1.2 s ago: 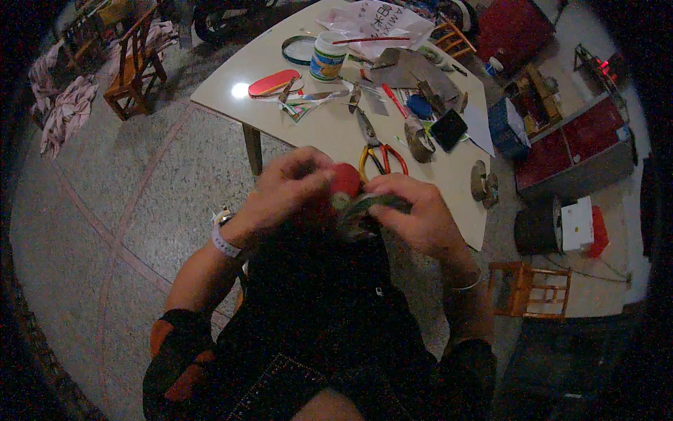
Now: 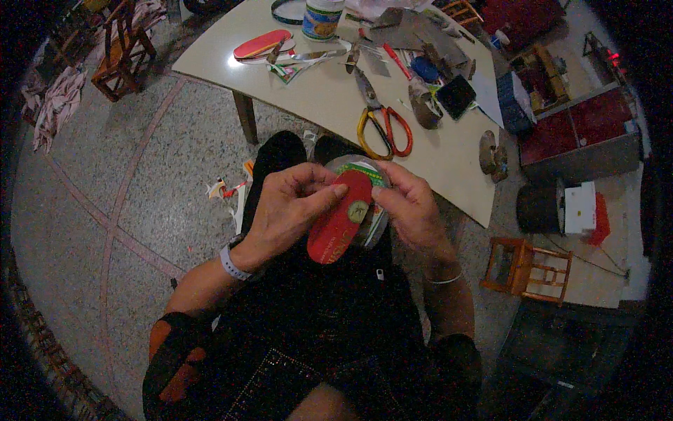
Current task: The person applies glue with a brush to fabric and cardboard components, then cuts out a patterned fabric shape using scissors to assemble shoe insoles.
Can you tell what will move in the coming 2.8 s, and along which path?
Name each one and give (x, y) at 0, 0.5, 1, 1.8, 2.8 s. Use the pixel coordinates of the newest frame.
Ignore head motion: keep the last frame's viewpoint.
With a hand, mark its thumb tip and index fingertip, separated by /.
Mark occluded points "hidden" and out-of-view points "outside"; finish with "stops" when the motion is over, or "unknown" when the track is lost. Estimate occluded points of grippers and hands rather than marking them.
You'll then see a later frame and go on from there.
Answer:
left hand: (343, 189)/(340, 185) (341, 189)/(337, 186) (343, 188)/(332, 180) (347, 190)/(324, 170) (342, 190)/(323, 170)

